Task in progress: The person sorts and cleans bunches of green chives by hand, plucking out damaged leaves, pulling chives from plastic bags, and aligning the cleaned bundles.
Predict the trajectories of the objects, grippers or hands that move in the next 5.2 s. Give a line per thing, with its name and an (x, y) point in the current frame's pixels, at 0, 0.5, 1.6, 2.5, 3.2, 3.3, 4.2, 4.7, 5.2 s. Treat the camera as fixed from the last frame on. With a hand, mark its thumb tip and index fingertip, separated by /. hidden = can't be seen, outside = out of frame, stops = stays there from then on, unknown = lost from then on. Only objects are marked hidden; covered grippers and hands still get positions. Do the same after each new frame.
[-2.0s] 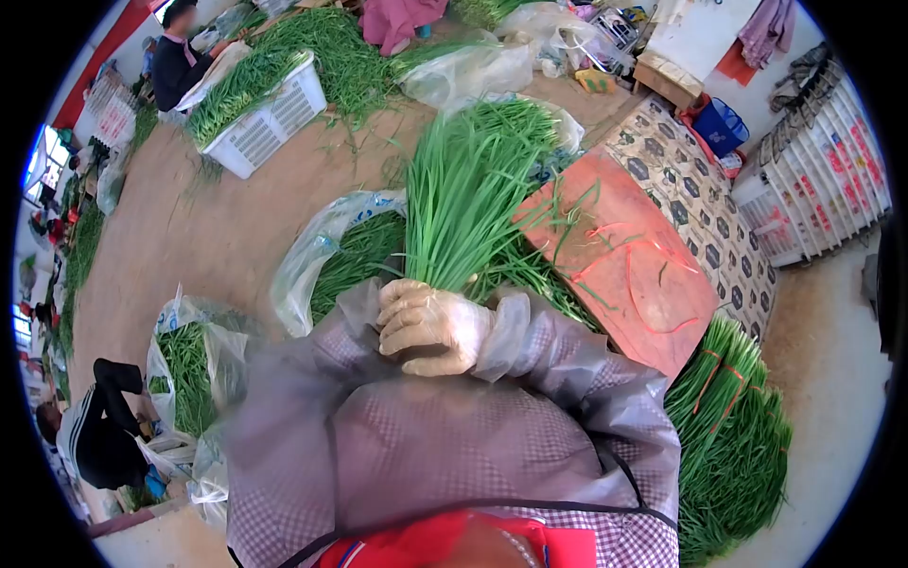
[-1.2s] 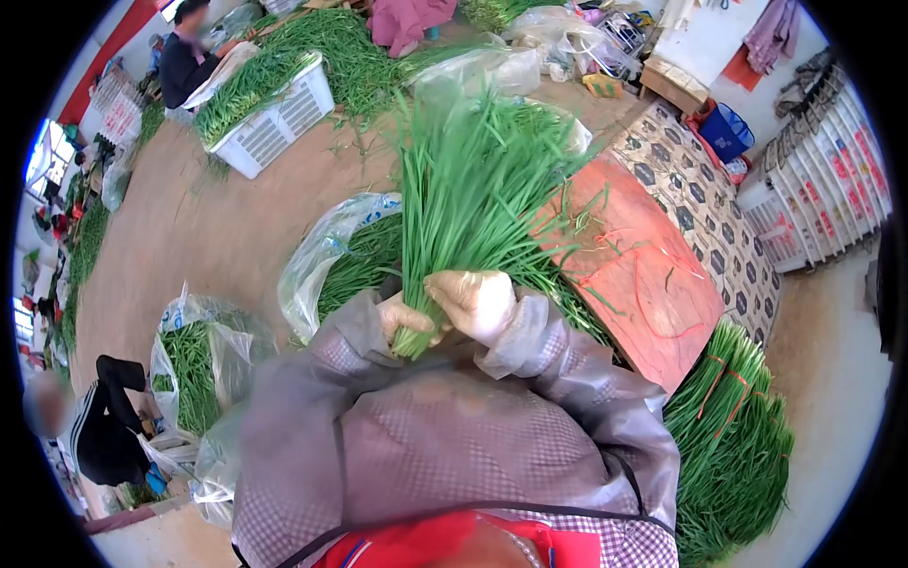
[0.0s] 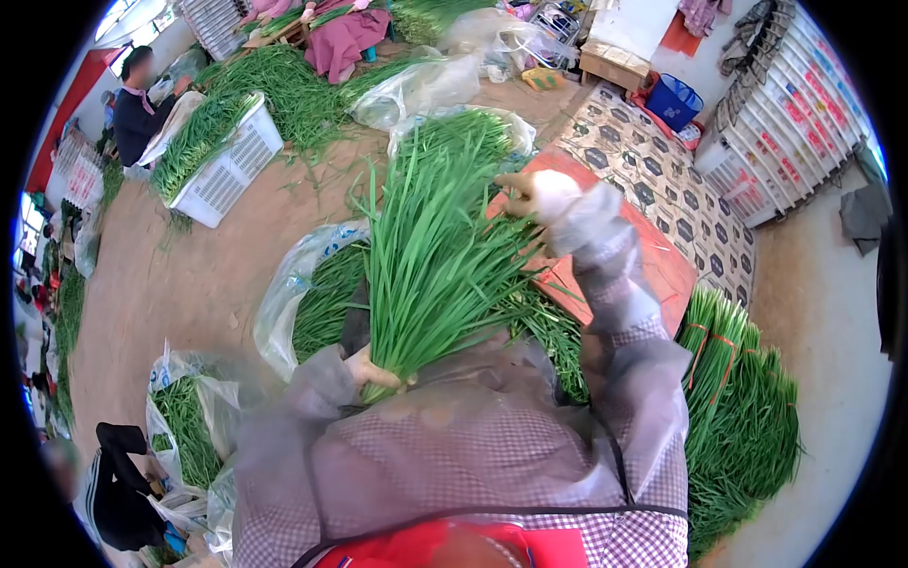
bunch of green chives: (426, 277) (423, 277) (407, 266) (399, 265) (407, 281) stops
left hand: (398, 388)/(417, 355) (398, 385)/(414, 360) (386, 388)/(406, 353) (339, 337)/(332, 303) (348, 334)/(336, 302) (346, 334)/(336, 302) (340, 341)/(339, 300) stops
right hand: (514, 205)/(502, 189) (519, 186)/(515, 192) (590, 142)/(576, 157) (526, 189)/(530, 185) (477, 216)/(468, 209) (499, 190)/(494, 175) (477, 164)/(472, 156) (440, 180)/(436, 171) (486, 173)/(489, 151)

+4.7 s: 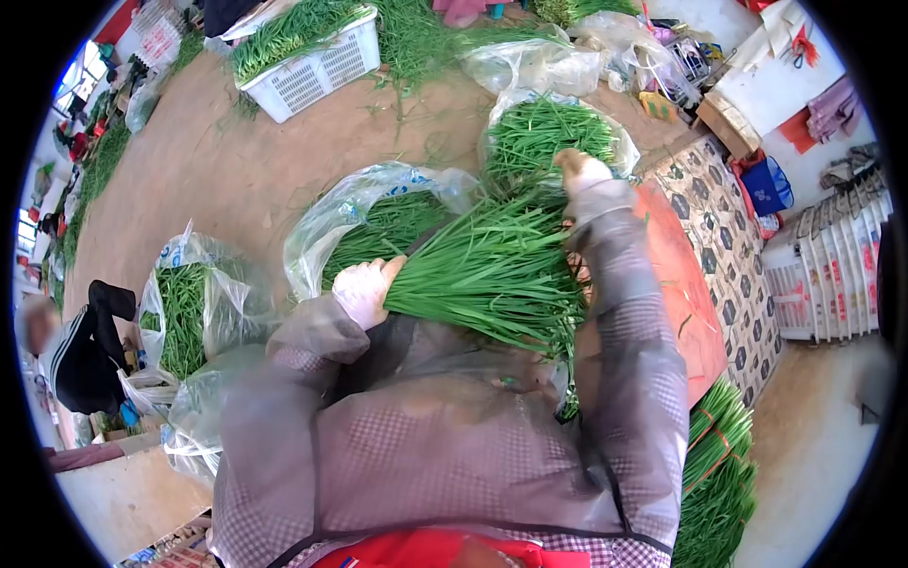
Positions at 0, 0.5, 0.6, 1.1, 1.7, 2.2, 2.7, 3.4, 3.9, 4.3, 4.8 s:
bunch of green chives: (480, 273) (477, 273) (479, 274) (473, 269) (388, 181) (451, 239) (448, 210) (444, 201) (445, 194) (513, 230) (577, 227)
left hand: (383, 301)/(403, 256) (383, 301)/(396, 258) (384, 301)/(398, 258) (388, 299)/(395, 258) (389, 278)/(399, 258) (458, 321)/(463, 290) (440, 299)/(467, 272) (442, 288)/(471, 262) (446, 280)/(475, 258) (484, 303)/(518, 304) (454, 257)/(480, 250)
right hand: (551, 173)/(549, 161) (607, 193)/(616, 170) (578, 199)/(592, 153) (622, 216)/(622, 204) (523, 310)/(527, 267) (428, 190)/(425, 133) (594, 178)/(597, 142) (520, 214)/(511, 191) (503, 253)/(497, 258) (550, 229)/(473, 196) (595, 225)/(565, 165)

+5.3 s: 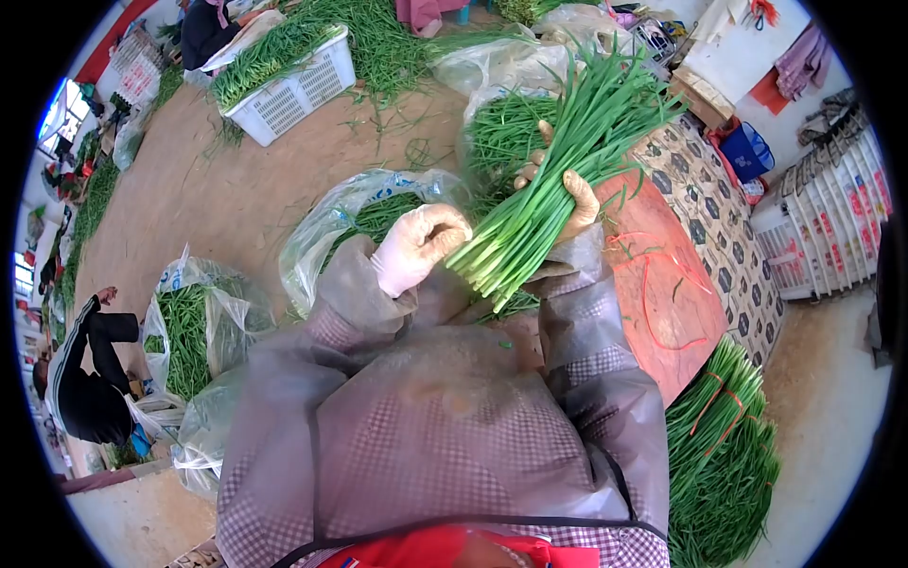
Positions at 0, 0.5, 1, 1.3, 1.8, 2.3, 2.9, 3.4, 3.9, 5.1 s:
bunch of green chives: (560, 182) (574, 178) (596, 182) (593, 181) (600, 186) (655, 186) (631, 190) (626, 188) (619, 192) (620, 196)
left hand: (463, 237)/(463, 233) (470, 249)/(475, 239) (430, 312)/(436, 308) (497, 255)/(499, 234) (455, 263)/(450, 271) (468, 261)/(480, 250) (532, 266)/(529, 263) (531, 228)/(528, 218) (516, 225)/(513, 235) (579, 211)/(582, 202)
right hand: (572, 178)/(546, 130) (590, 175)/(563, 127) (620, 178)/(599, 134) (603, 178)/(603, 134) (612, 182)/(607, 149) (670, 180)/(666, 151) (656, 180)/(644, 143) (641, 182)/(636, 149) (641, 192)/(631, 154) (625, 198)/(618, 159)

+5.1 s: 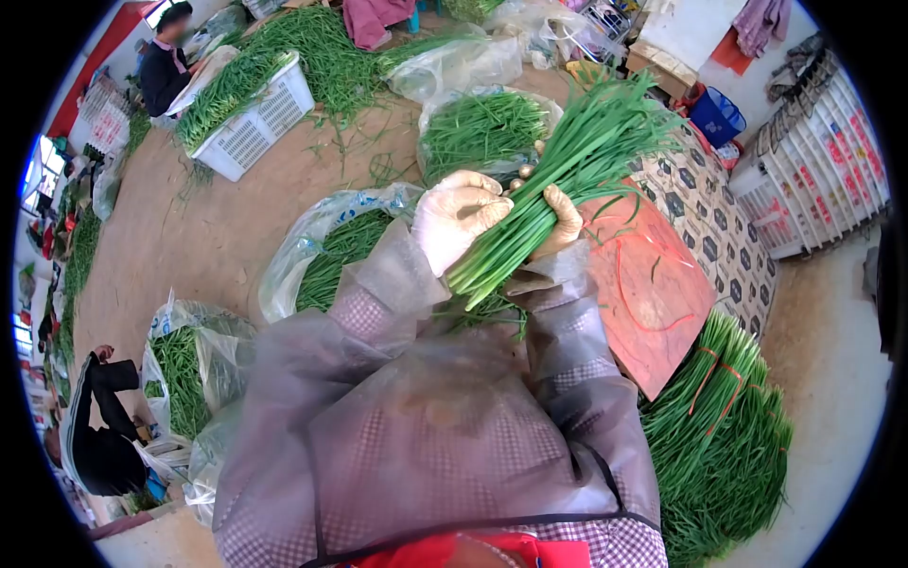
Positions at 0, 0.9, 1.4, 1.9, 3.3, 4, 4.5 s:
bunch of green chives: (550, 189) (528, 199) (513, 205) (486, 185) (440, 193) (445, 190) (478, 189)
left hand: (504, 212)/(507, 202) (485, 245)/(485, 241) (446, 265)/(437, 199) (472, 303)/(474, 262) (431, 296)/(433, 265) (440, 286)/(435, 259) (453, 276)/(446, 245)
right hand: (552, 191)/(546, 149) (523, 206)/(513, 165) (509, 214)/(497, 178) (481, 196)/(480, 170) (649, 98)/(642, 103) (489, 187)/(497, 197) (475, 235)/(471, 206)

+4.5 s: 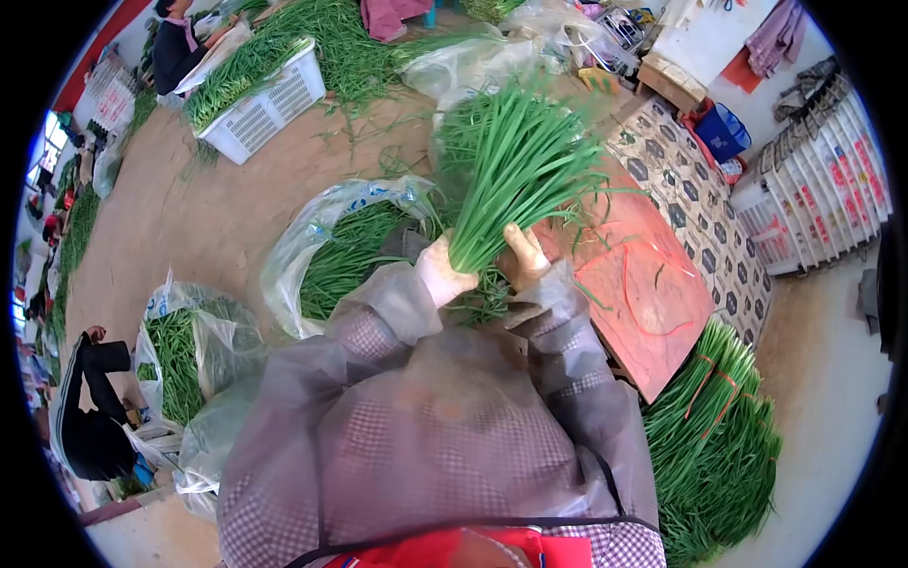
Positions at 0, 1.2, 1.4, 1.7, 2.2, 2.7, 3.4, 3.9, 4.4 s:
bunch of green chives: (508, 185) (577, 204) (606, 201) (608, 200) (493, 222) (466, 231) (644, 273) (695, 302) (672, 321)
left hand: (477, 268)/(471, 237) (433, 206)/(451, 205) (418, 205)/(433, 203) (469, 235)/(467, 207) (493, 274)/(503, 238) (471, 300)/(487, 295) (558, 359)/(568, 345) (566, 304)/(568, 306) (555, 295)/(557, 294)
right hand: (507, 228)/(499, 201) (566, 210)/(565, 181) (608, 208)/(607, 173) (613, 212)/(602, 168) (486, 252)/(488, 211) (446, 270)/(457, 232) (637, 263)/(634, 240) (700, 286)/(693, 282) (675, 310)/(670, 309)

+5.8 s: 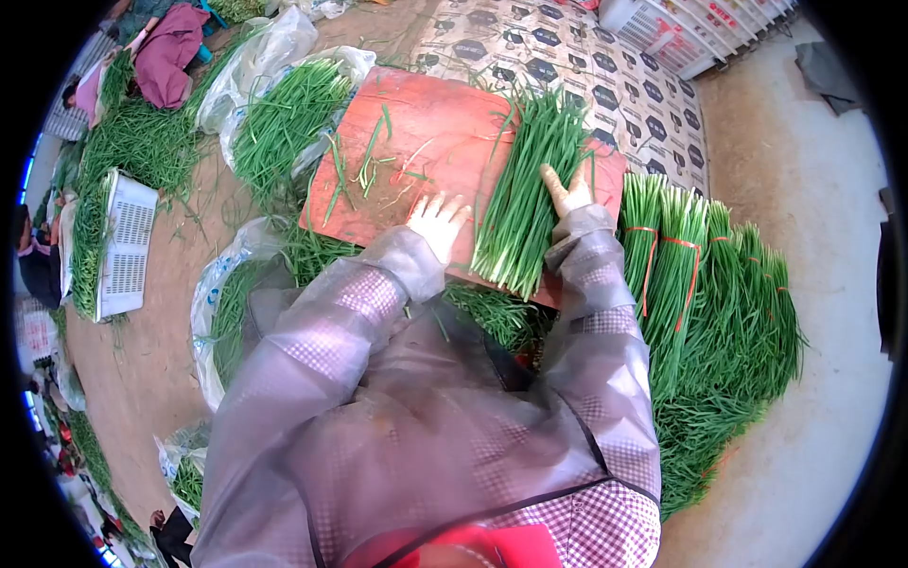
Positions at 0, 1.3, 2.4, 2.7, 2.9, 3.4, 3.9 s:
bunch of green chives: (529, 192) (536, 184) (540, 192) (517, 173) stops
single chive leaf: hidden hidden (677, 164) (537, 151) (315, 195) hidden hidden
clear plastic bag of chives with blue print: (237, 305) (237, 305) (237, 305) (237, 305) (237, 305) (237, 305) (236, 336)
left hand: (449, 236)/(467, 207) (515, 283)/(525, 275) (521, 274)/(517, 268) (511, 298)/(512, 283) (348, 292)/(361, 269) (252, 394)/(255, 384) (233, 401)/(234, 394)
right hand: (543, 172)/(585, 157) (530, 237)/(535, 225) (705, 181)/(696, 170) (595, 158)/(577, 134) (351, 156)/(334, 137) (230, 279)/(214, 268) (241, 314)/(235, 316)

